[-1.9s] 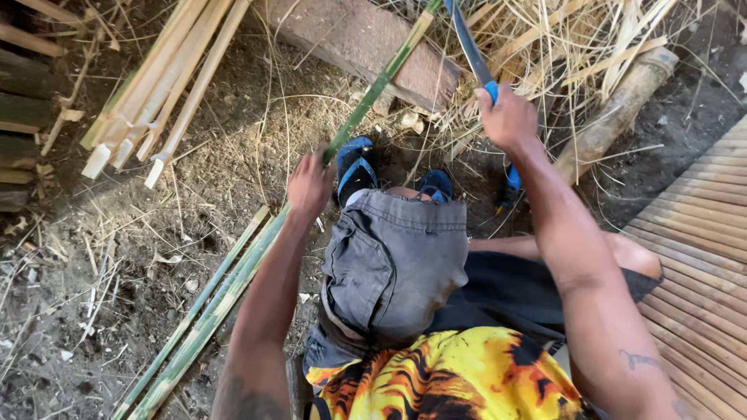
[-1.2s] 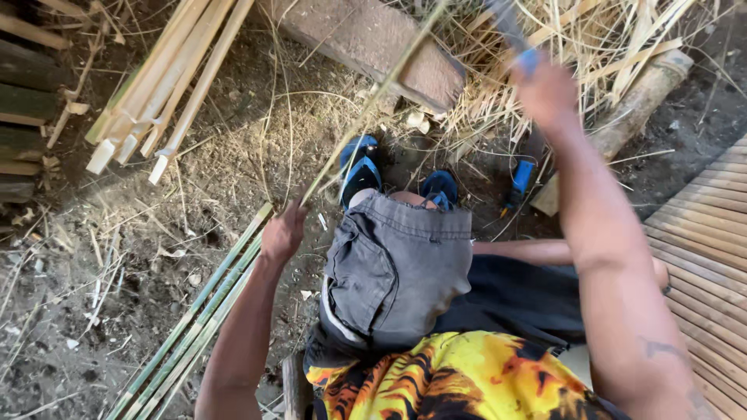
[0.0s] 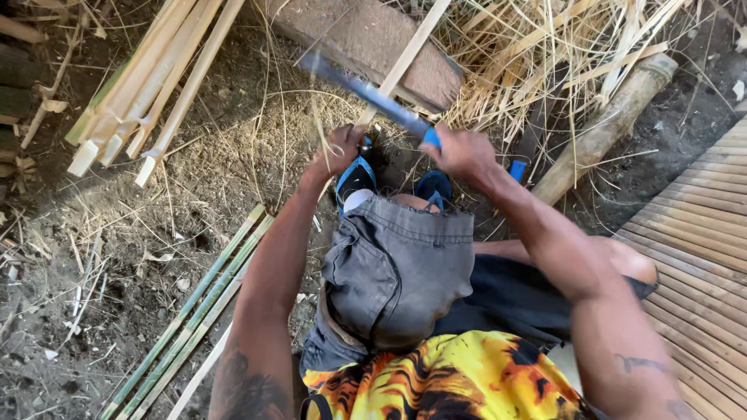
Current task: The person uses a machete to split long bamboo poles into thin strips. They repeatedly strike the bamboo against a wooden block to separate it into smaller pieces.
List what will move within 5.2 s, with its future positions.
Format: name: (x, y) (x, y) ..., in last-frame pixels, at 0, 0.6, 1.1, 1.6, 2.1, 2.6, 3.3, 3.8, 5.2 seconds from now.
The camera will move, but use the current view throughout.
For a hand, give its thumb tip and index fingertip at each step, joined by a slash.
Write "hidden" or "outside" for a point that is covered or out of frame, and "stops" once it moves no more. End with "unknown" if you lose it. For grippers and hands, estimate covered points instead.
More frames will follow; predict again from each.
machete with blue handle: (383, 103) (494, 43) (366, 165) (368, 158) (521, 40) (371, 138) (569, 77) (435, 83) (352, 161)
long green-backed bamboo strip: (321, 187) (316, 202) (301, 225) (309, 221) (297, 215) (292, 213) (290, 220) (299, 214) (287, 207)
left hand: (360, 124)/(360, 140) (315, 203)/(316, 216) (326, 183)/(321, 181) (326, 198)/(321, 185) (338, 161)/(331, 149) (323, 174)/(311, 176) (294, 229)/(281, 222) (323, 181)/(321, 167) (305, 188)/(304, 192)
right hand: (425, 147)/(444, 141) (503, 83)/(515, 89) (415, 192)/(434, 175) (416, 190)/(433, 181) (527, 86)/(541, 87) (420, 162)/(441, 153) (563, 71)/(557, 81) (457, 138)/(470, 140) (397, 192)/(418, 176)

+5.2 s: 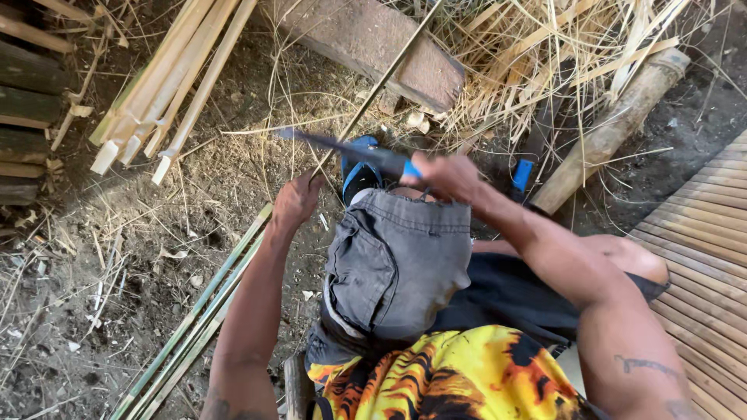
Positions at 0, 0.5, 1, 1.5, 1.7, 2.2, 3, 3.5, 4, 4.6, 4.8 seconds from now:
machete with blue handle: (362, 153) (498, 50) (424, 85) (423, 77) (431, 76) (437, 86) (542, 80) (443, 74) (452, 110) (432, 84) (434, 84)
long green-backed bamboo strip: (298, 201) (237, 258) (198, 335) (214, 347) stops
thin curly bamboo fibers: hidden (277, 100) (277, 100) (277, 100) (277, 100) (305, 51) (446, 11) (421, 82) hidden hidden hidden
left hand: (316, 180)/(315, 184) (306, 192)/(297, 177) (314, 183)/(311, 178) (296, 198)/(294, 201) (304, 140)/(251, 123) (339, 115)/(292, 78) (421, 27)/(417, 31) (377, 101)/(374, 102) outside (186, 97)/(155, 65) (204, 89)/(188, 81)
right hand: (406, 184)/(427, 169) (507, 98)/(509, 108) (456, 137)/(455, 143) (447, 132)/(445, 142) (449, 133)/(448, 148) (450, 142)/(448, 158) (493, 158)/(488, 154) (455, 142)/(462, 142) (448, 156)/(457, 159) (430, 156)/(438, 151) (431, 154)/(438, 150)

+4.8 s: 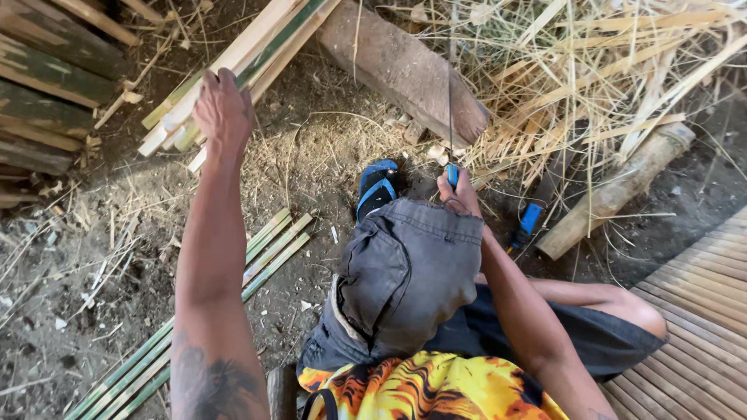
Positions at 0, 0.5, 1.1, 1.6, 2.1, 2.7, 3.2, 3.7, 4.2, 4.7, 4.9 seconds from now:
machete with blue handle: (451, 114) (468, 117) (430, 123) (400, 149) (472, 89) (437, 89) (459, 83) (408, 129) (472, 84) (463, 92) (397, 131)
wide green-backed bamboo strip: (271, 49) (345, 144) (411, 125) (414, 120) (394, 132) (365, 155) (349, 171) (337, 179) (328, 187) (326, 192) (323, 196)
left hand: (239, 91)/(225, 82) (350, 155)/(337, 152) (382, 159)/(387, 172) (374, 167)/(375, 183) (353, 196)/(353, 203) (346, 191)/(332, 189) (343, 192)/(326, 190) (338, 190)/(327, 193) (362, 173)/(348, 164) (343, 189)/(325, 182) (387, 152)/(365, 148)
right hand: (440, 178)/(447, 176) (462, 172)/(463, 177) (459, 177)/(475, 176) (444, 185)/(463, 191) (494, 130)/(513, 128) (469, 130)/(488, 125) (479, 128)/(492, 135) (447, 172)/(461, 172) (483, 132)/(495, 137) (488, 137)/(504, 140) (443, 170)/(458, 171)

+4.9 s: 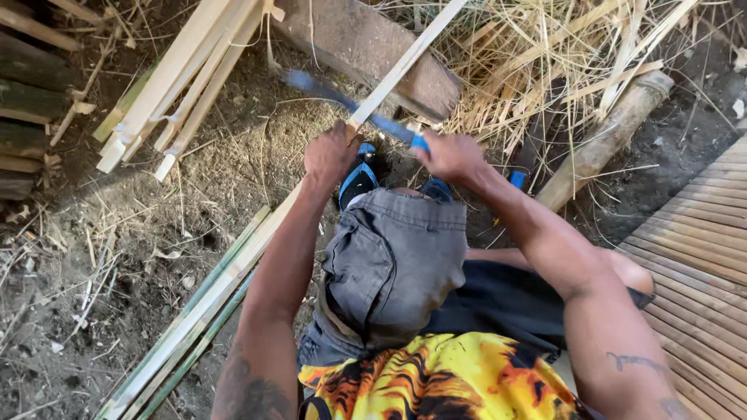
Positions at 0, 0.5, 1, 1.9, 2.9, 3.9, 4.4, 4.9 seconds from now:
machete with blue handle: (368, 115) (361, 142) (436, 48) (453, 52) (450, 54) (415, 115) (483, 37) (590, 54)
wide green-backed bamboo strip: (298, 192) (298, 192) (275, 203) (293, 188) (285, 202) (291, 205) (270, 231) (273, 246)
pale frayed bamboo shaving: hidden hidden hidden (342, 79) (318, 117) (156, 228) stops
pale forked bamboo shaving: hidden hidden hidden hidden hidden hidden (378, 73) (371, 97)
left hand: (360, 139)/(336, 136) (321, 169)/(308, 173) (284, 199)/(270, 191) (357, 140)/(341, 132) (296, 212)/(275, 202) (327, 175)/(314, 172) (274, 238)/(261, 232) (285, 254)/(270, 248)
right hand: (420, 153)/(436, 151) (426, 150)/(442, 144) (464, 99)/(486, 98) (478, 106)/(497, 86) (470, 100)/(486, 99) (435, 144)/(457, 133) (502, 82)/(522, 81) (581, 54)/(572, 82)

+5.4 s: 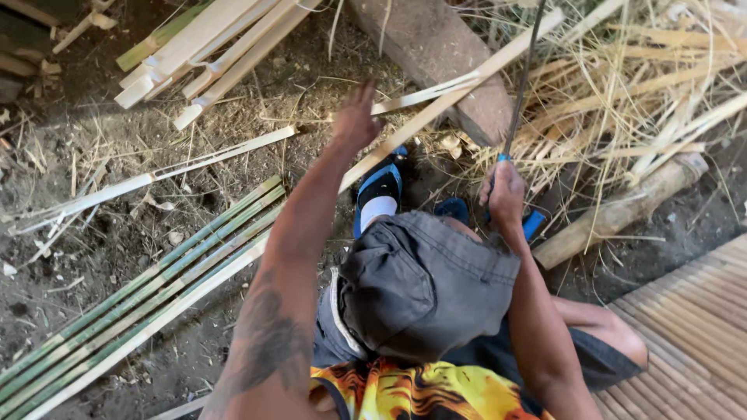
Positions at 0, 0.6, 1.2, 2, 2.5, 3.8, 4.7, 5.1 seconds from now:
machete with blue handle: (521, 93) (507, 85) (495, 89) (506, 158) (511, 114) (474, 104) (493, 96) (496, 113)
wide green-backed bamboo strip: (286, 228) (286, 228) (286, 228) (286, 228) (352, 195) (338, 200) (329, 203) (315, 203)
pale frayed bamboo shaving: (152, 177) (152, 177) (179, 186) (651, 133) stops
pale forked bamboo shaving: (397, 103) (220, 161) (210, 170) hidden hidden hidden hidden hidden
left hand: (382, 120)/(377, 77) (233, 160)/(230, 130) (218, 174)/(217, 164) (622, 102)/(653, 68) (339, 189)/(329, 186) (360, 174)/(351, 173) (320, 196)/(318, 183) (309, 200)/(305, 199)
right hand: (504, 163)/(491, 175) (497, 156)/(484, 170) (483, 167)/(471, 179) (494, 206)/(481, 216) (493, 188)/(500, 184) (504, 156)/(523, 160) (525, 147)/(550, 147) (531, 159)/(529, 156)

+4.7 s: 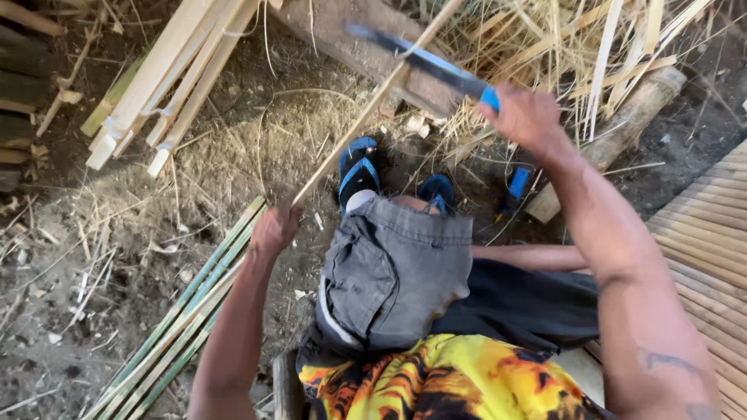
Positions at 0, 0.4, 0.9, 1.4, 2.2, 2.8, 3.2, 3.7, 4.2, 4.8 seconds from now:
machete with blue handle: (434, 64) (443, 80) (374, 157) (379, 139) (377, 128) (572, 36) (408, 86) (462, 48) (444, 61) (424, 79)
wide green-backed bamboo strip: (292, 207) (282, 209) (294, 201) (299, 195) (299, 190) (292, 204) (316, 193) (306, 194) (293, 186) (283, 199)
left hand: (297, 204)/(295, 192) (288, 210)/(287, 211) (298, 206)/(293, 221) (313, 184)/(308, 180) (337, 156)/(332, 147) (299, 215)/(291, 195) (351, 156)/(346, 156) (314, 186)/(317, 183) (351, 126)/(346, 133) (304, 183)/(299, 186)
right hand: (478, 106)/(504, 99) (487, 115)/(488, 113) (431, 173)/(445, 161) (437, 168)/(456, 160) (428, 160)/(448, 157) (572, 79)/(583, 92) (434, 149)/(454, 153) (492, 105)/(514, 106) (455, 128)/(477, 120) (462, 145)/(481, 144)

